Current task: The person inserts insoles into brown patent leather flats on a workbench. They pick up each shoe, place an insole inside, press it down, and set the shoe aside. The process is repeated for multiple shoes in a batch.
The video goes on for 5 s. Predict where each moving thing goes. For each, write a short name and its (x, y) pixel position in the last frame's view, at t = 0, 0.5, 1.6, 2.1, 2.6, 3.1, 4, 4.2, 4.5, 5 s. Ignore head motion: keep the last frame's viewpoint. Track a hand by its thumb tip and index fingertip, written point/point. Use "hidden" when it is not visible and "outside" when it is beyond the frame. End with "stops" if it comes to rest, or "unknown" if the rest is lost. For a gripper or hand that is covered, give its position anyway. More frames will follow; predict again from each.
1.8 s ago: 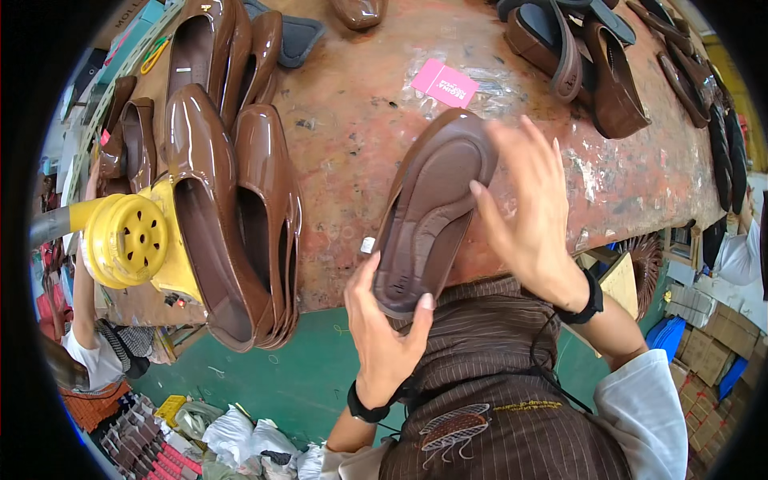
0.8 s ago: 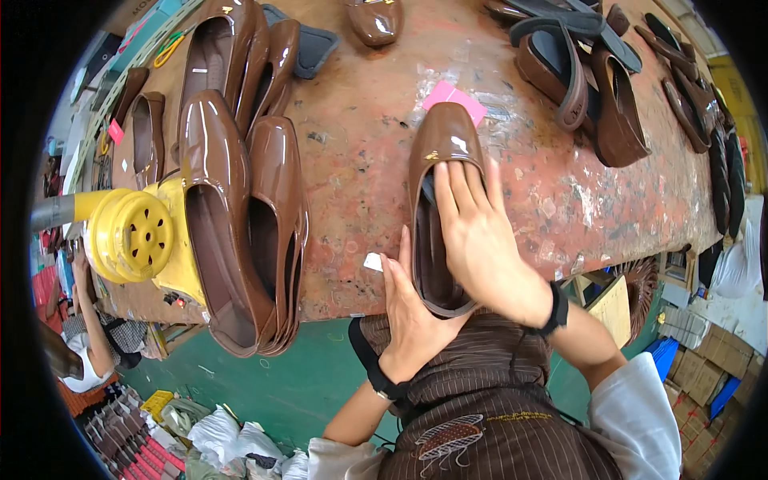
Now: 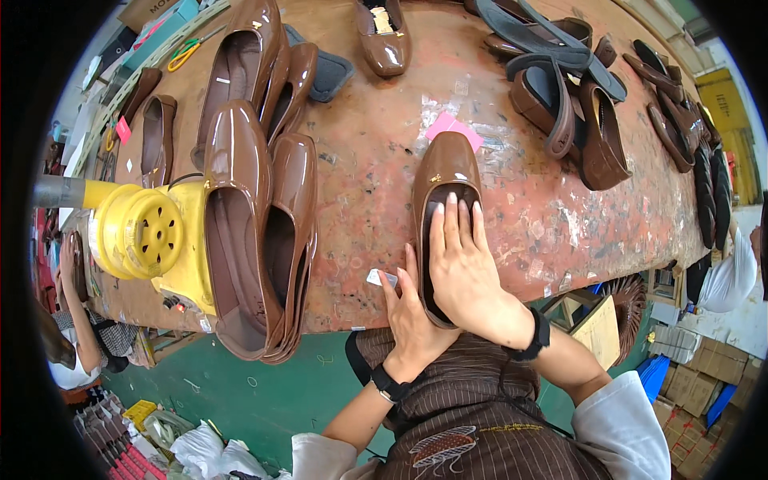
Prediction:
brown patent flat shoe: (448, 218) (447, 229) (350, 191) (410, 393) (290, 395) (255, 330) (202, 337) (195, 340) (195, 347) (212, 341)
brown padded insole: (444, 234) (451, 249) (363, 216) hidden hidden hidden hidden hidden hidden hidden
stack of brown patent flats: (256, 234) (256, 234) (309, 258) (309, 414) (236, 429) (201, 377) (160, 380) (155, 388) (155, 400) (167, 389)
left hand: (467, 305)/(396, 263) (437, 377)/(315, 350) (242, 285)/(278, 266) (250, 357)/(274, 316) (194, 424)/(193, 369) (154, 418)/(152, 367) (133, 420)/(128, 384) (142, 433)/(134, 398) (151, 448)/(139, 411) (153, 423)/(147, 391)
right hand: (435, 246)/(447, 201) (480, 243)/(499, 220) (356, 306)/(337, 265) (347, 360)/(272, 363) (254, 392)/(274, 373) (271, 352)/(262, 333) (202, 352)/(191, 336) (201, 365)/(189, 348) (194, 374)/(184, 358) (205, 361)/(201, 346)

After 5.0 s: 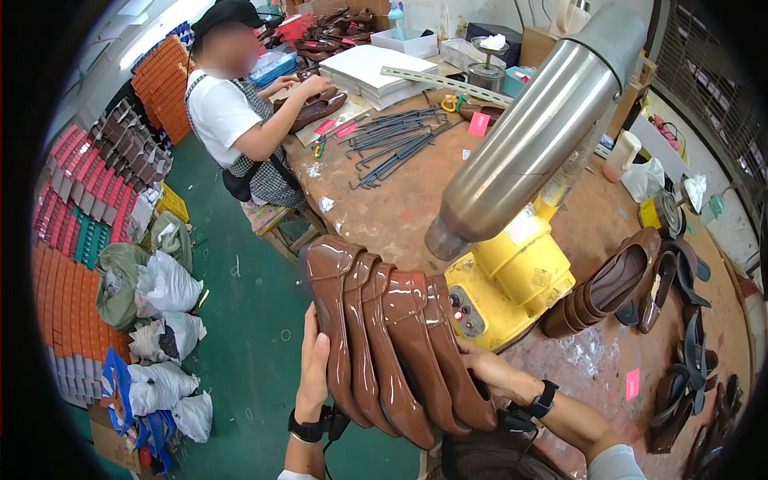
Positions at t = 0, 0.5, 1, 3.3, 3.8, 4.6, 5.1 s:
brown patent flat shoe: (462, 360) (441, 347) hidden hidden hidden hidden hidden
stack of brown patent flats: (384, 340) (363, 326) (376, 366) (410, 160) stops
stack of brown patent flats: (602, 283) (602, 283) (602, 283) (602, 283) (595, 319) (434, 394) (418, 348)
left hand: (321, 333)/(325, 295) (282, 310)/(291, 278) (349, 393)/(367, 358) (351, 236)/(361, 232) (451, 380)/(484, 389) (363, 381)/(384, 355) (382, 375)/(357, 305)
right hand: (439, 362)/(423, 341) (418, 342)/(402, 324) (401, 433)/(409, 374) (600, 298)/(584, 299) (584, 378)/(583, 347) (482, 411)/(464, 409) (463, 388)/(450, 363)

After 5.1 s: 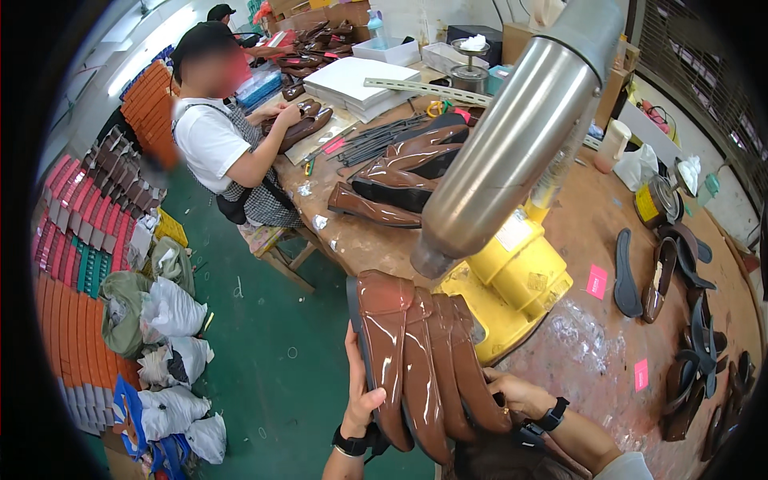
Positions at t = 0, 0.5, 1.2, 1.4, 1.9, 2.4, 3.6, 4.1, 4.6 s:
stack of brown patent flats: (420, 360) (400, 344) (384, 351) (395, 364) (410, 372) hidden hidden (436, 199) (436, 199)
brown patent flat shoe: (659, 280) (659, 280) (659, 280) (659, 280) (659, 280) (659, 280) (659, 280) (665, 279) (657, 334)
left hand: (384, 390)/(357, 321) (365, 379)/(336, 309) (334, 390)/(330, 340) (361, 415)/(327, 354) unknown
right hand: (470, 395)/(455, 371) (452, 375)/(439, 352) (439, 375)/(424, 359) (452, 387)/(436, 371) (456, 450)/(439, 396) (551, 388)/(543, 374) (574, 376)/(570, 365) (633, 312)/(649, 300) (646, 382)/(655, 368)

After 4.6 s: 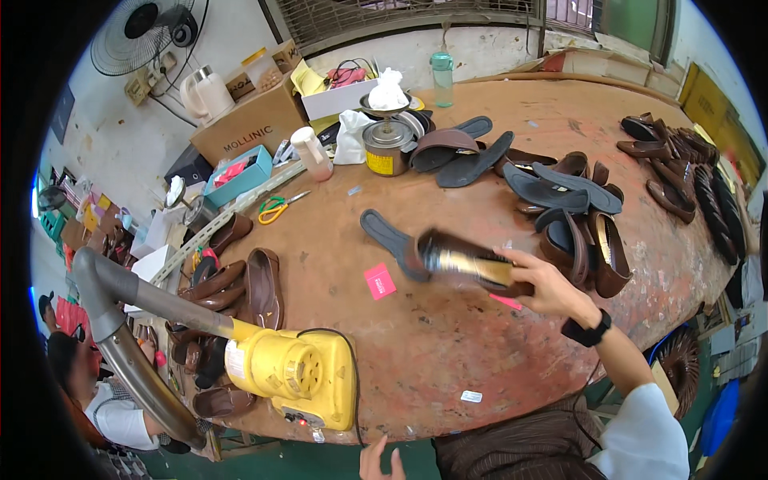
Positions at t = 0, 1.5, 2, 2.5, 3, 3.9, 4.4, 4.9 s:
brown patent flat shoe: (472, 263) (418, 322) stops
brown patent flat shoe: (607, 253) (603, 247) (483, 374) (480, 379) (487, 375) (478, 380) stops
brown padded insole: (391, 241) (615, 331) (605, 292) (514, 358) (515, 362) (503, 371) stops
left hand: (396, 451)/(385, 438) (620, 281)/(608, 275) (447, 433)/(451, 424) (485, 423)/(416, 404) (489, 421)/(414, 413) (489, 425)/(404, 420) (490, 426)/(412, 414) (455, 412)/(442, 404)
right hand: (517, 297)/(510, 280) (573, 349)/(570, 330) (610, 307)/(609, 281) (488, 410)/(472, 399) (493, 420)/(484, 409) (474, 420)/(464, 411) (476, 418)/(471, 410) (463, 427)/(450, 419)

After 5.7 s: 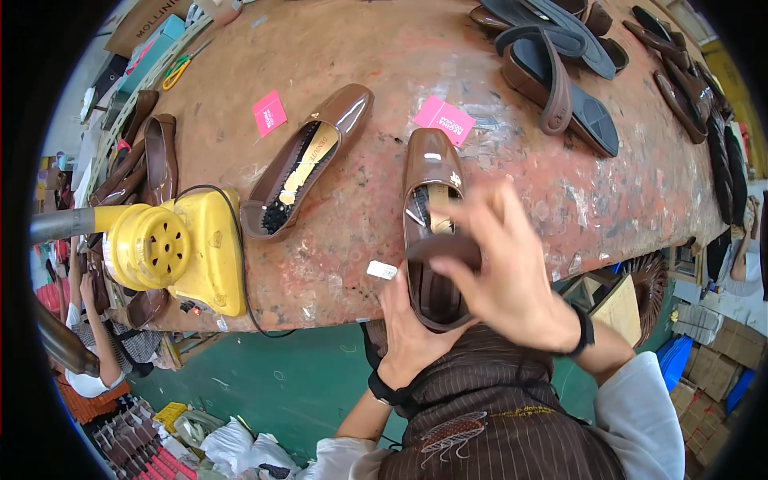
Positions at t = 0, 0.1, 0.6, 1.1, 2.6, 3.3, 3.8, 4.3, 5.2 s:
brown patent flat shoe: (436, 222) (433, 222) (434, 222) (435, 218) (343, 207) stops
brown padded insole: (442, 266) (440, 275) (427, 259) (433, 259) (337, 223) stops
brown patent flat shoe: (564, 98) (564, 98) (564, 98) (564, 98) (546, 109) (498, 221) (463, 247) (425, 259) (441, 250)
brown padded insole: (556, 74) (556, 74) (556, 74) (556, 74) (666, 156) (600, 234) (668, 183) (476, 243) (463, 254)
left hand: (468, 313)/(400, 266) (467, 311)/(393, 273) (473, 312)/(392, 273) (470, 302)/(394, 261) (497, 105)/(542, 85) (407, 257)/(394, 234) (411, 298)/(410, 282) (433, 305)/(324, 272) (426, 315)/(375, 248)
right hand: (452, 259)/(442, 217) (465, 309)/(459, 296) (432, 229)/(422, 190) (422, 229)/(427, 187) (671, 154)/(661, 122) (606, 217)/(596, 187) (665, 188)/(677, 147) (426, 301)/(407, 282) (406, 313)/(383, 294)

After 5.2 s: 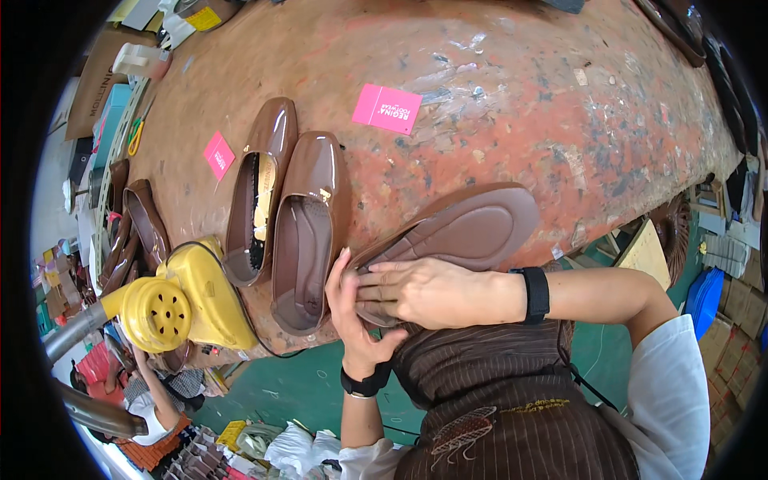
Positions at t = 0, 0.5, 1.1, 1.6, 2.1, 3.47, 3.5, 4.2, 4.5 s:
brown patent flat shoe: (414, 254) (415, 248) (446, 203) (445, 202) (453, 195) (329, 184) (318, 181) (297, 242) (294, 231)
brown padded insole: (450, 244) (442, 230) (457, 255) (442, 240) (448, 240) (323, 220) (312, 217) (296, 273) (291, 266)
brown insole with grey underside: outside outside outside outside outside outside outside (647, 33) outside
left hand: (414, 323)/(340, 272) (400, 294)/(368, 282) (427, 225)/(403, 226) (480, 295)/(390, 255) (481, 280)/(400, 255) (364, 297)/(308, 276) (345, 292)/(290, 275) (320, 348)/(293, 326) (193, 233)/(181, 190)
right hand: (398, 319)/(372, 303) (454, 271)/(425, 256) (496, 278)/(499, 275) (458, 220)/(434, 177) (451, 204)/(450, 158) (475, 33)/outside (478, 4)/outside (640, 43)/(642, 25) (604, 7)/outside

